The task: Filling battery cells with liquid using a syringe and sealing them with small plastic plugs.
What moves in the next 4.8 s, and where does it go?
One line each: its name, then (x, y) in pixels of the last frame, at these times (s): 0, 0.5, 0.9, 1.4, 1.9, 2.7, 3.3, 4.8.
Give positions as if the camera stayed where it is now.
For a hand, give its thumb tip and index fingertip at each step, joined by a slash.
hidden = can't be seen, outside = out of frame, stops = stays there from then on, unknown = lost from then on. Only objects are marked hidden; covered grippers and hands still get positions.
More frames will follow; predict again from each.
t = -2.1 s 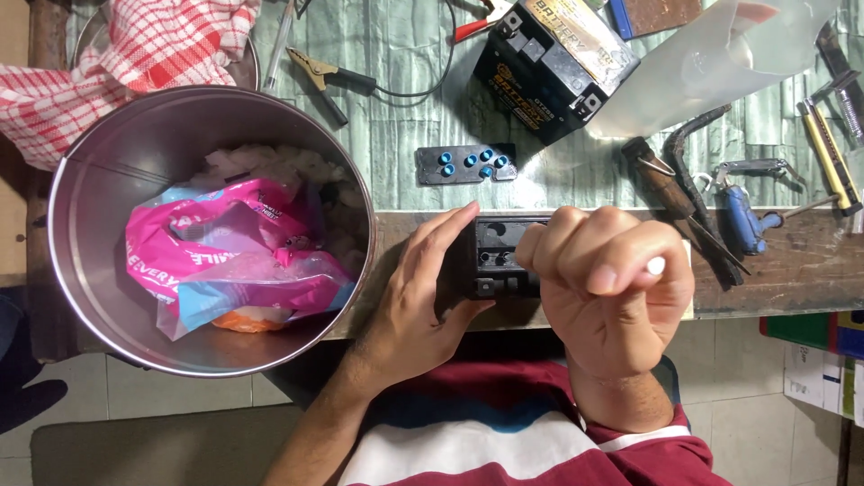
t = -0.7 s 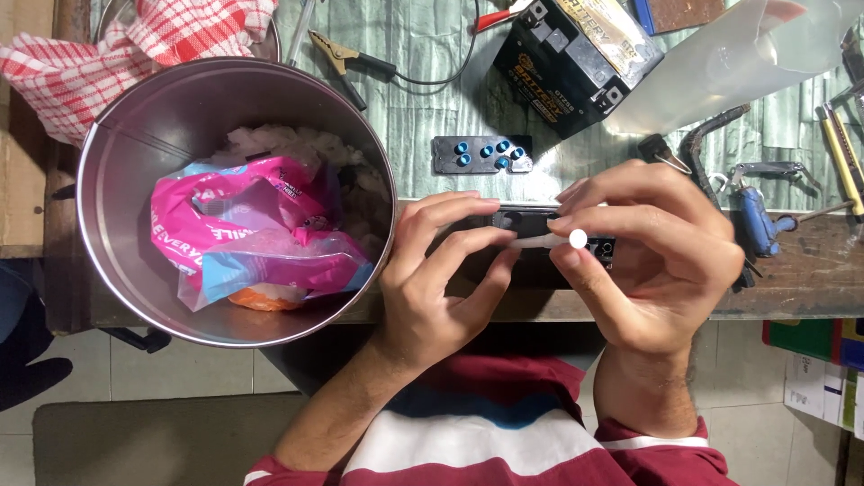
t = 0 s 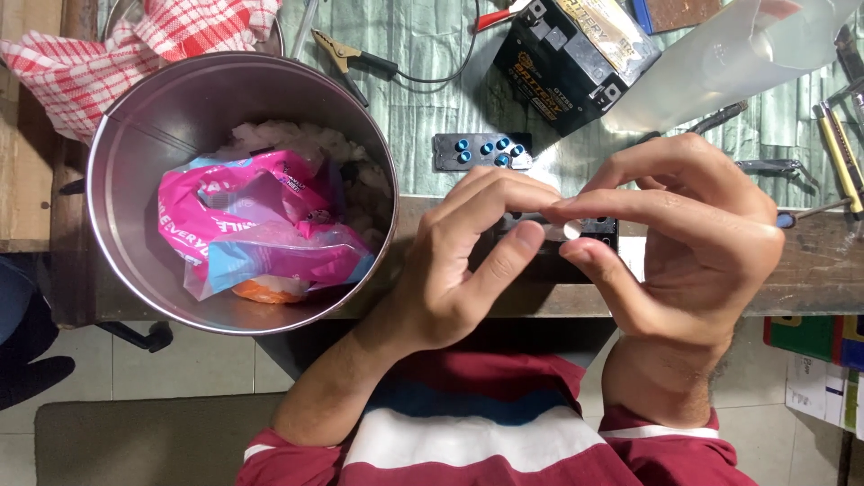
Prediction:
left hand: (534, 228)/(560, 220) (540, 226)/(549, 221) (542, 236)/(540, 222) stops
right hand: (562, 232)/(564, 201) (558, 237)/(556, 218) (558, 235)/(547, 219) (566, 232)/(554, 225) (557, 221)/(559, 224) (550, 223)/(555, 226) (555, 215)/(564, 227) (536, 215)/(569, 261)

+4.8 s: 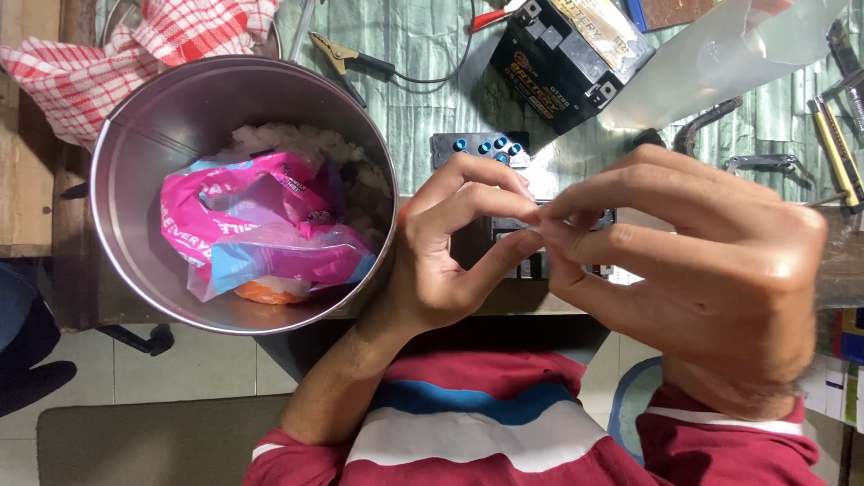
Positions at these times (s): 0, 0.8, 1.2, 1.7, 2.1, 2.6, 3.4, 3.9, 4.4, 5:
small clear syringe with white plunger: (543, 229) (547, 234) (549, 232) (550, 234) (550, 233) (553, 237) (550, 234) (549, 238) (541, 226) (600, 248)
left hand: (537, 234)/(537, 216) (539, 235)/(537, 217) (539, 235)/(534, 217) (540, 237)/(536, 215) (536, 236)/(535, 218) (534, 237)/(541, 220) (534, 235)/(541, 219) (533, 237)/(544, 225) (540, 230)/(542, 216) (596, 255)/(603, 234)
right hand: (533, 213)/(566, 257) (545, 225)/(555, 224) (565, 198)/(557, 219) (561, 203)/(564, 227) (547, 213)/(561, 227) (565, 204)/(556, 230) (552, 206)/(554, 225) (556, 224)/(569, 232) (547, 213)/(556, 220) (618, 241)/(630, 245)

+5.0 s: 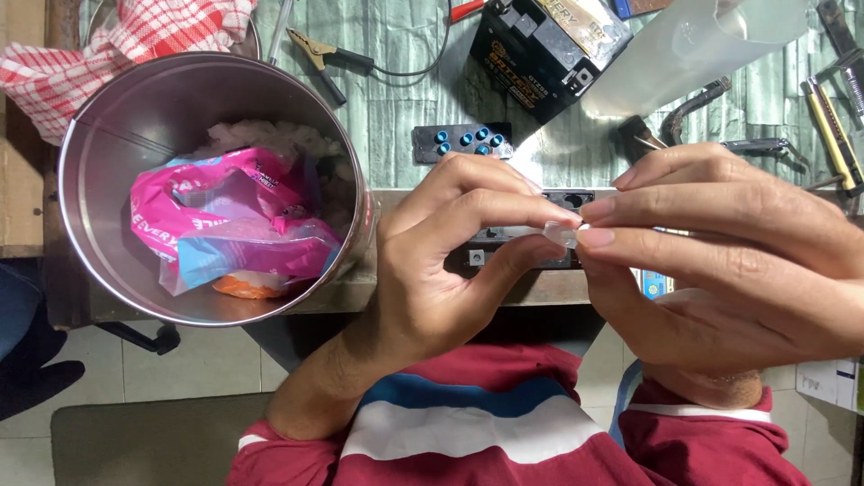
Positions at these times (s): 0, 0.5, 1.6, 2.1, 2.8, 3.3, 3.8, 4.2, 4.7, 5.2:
small clear syringe with white plunger: (563, 234) (578, 240) (550, 220) (537, 214) (535, 215) (532, 214) (539, 216) (529, 217) (538, 217) (530, 222)
left hand: (556, 240)/(564, 219) (570, 246)/(581, 225) (547, 228)/(549, 207) (541, 225)/(535, 208) (525, 218)/(518, 215) (523, 223)/(523, 222) (523, 221)/(524, 217) (522, 224)/(520, 215) (513, 219)/(517, 217) (465, 240)/(465, 218)
right hand: (584, 226)/(593, 229) (599, 229)/(607, 233) (556, 209)/(575, 214) (535, 201)/(550, 209) (584, 206)/(583, 243) (531, 202)/(553, 204) (561, 211)/(562, 210) (514, 220)/(542, 215) (539, 221)/(569, 220) (560, 236)/(498, 248)

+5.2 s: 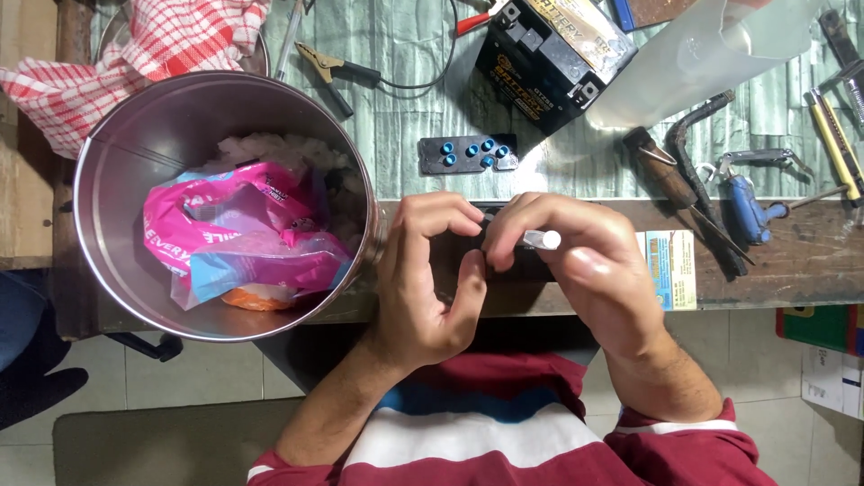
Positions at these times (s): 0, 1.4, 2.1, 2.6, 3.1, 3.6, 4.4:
small clear syringe with white plunger: (535, 239) (540, 246) (538, 245) (544, 242) (546, 235) (544, 242) (564, 243)
left hand: (470, 255)/(470, 233) (534, 256)/(533, 231) (529, 238)/(532, 235) (522, 239)/(526, 233) (519, 232)/(519, 229) (531, 249)/(533, 228) (540, 244)/(533, 236)
right hand: (566, 255)/(503, 263) (554, 237)/(552, 234) (534, 233)/(580, 276) (525, 240)/(538, 221) (564, 199)/(560, 235) (535, 227)/(544, 235) (573, 215)/(571, 236)

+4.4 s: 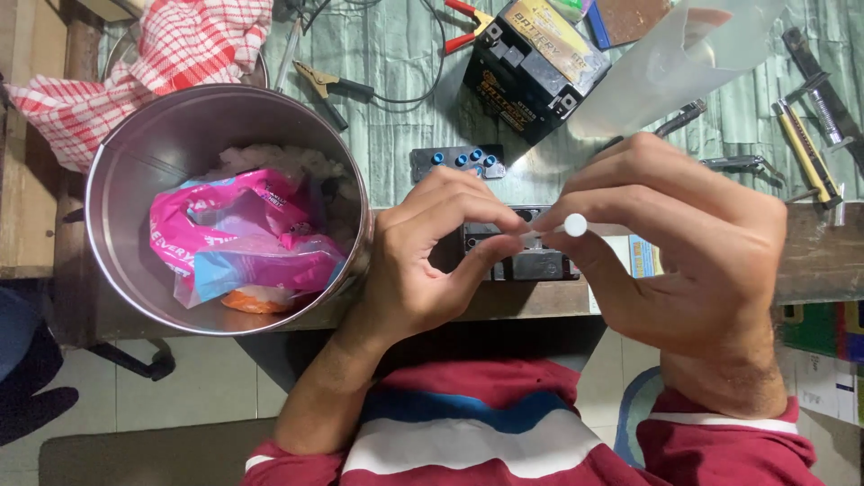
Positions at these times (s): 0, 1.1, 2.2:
left hand: (521, 237)/(516, 232) (464, 246)/(469, 221) (530, 273)/(531, 215)
right hand: (548, 207)/(547, 228) (538, 231)/(507, 245) (554, 227)/(517, 275)

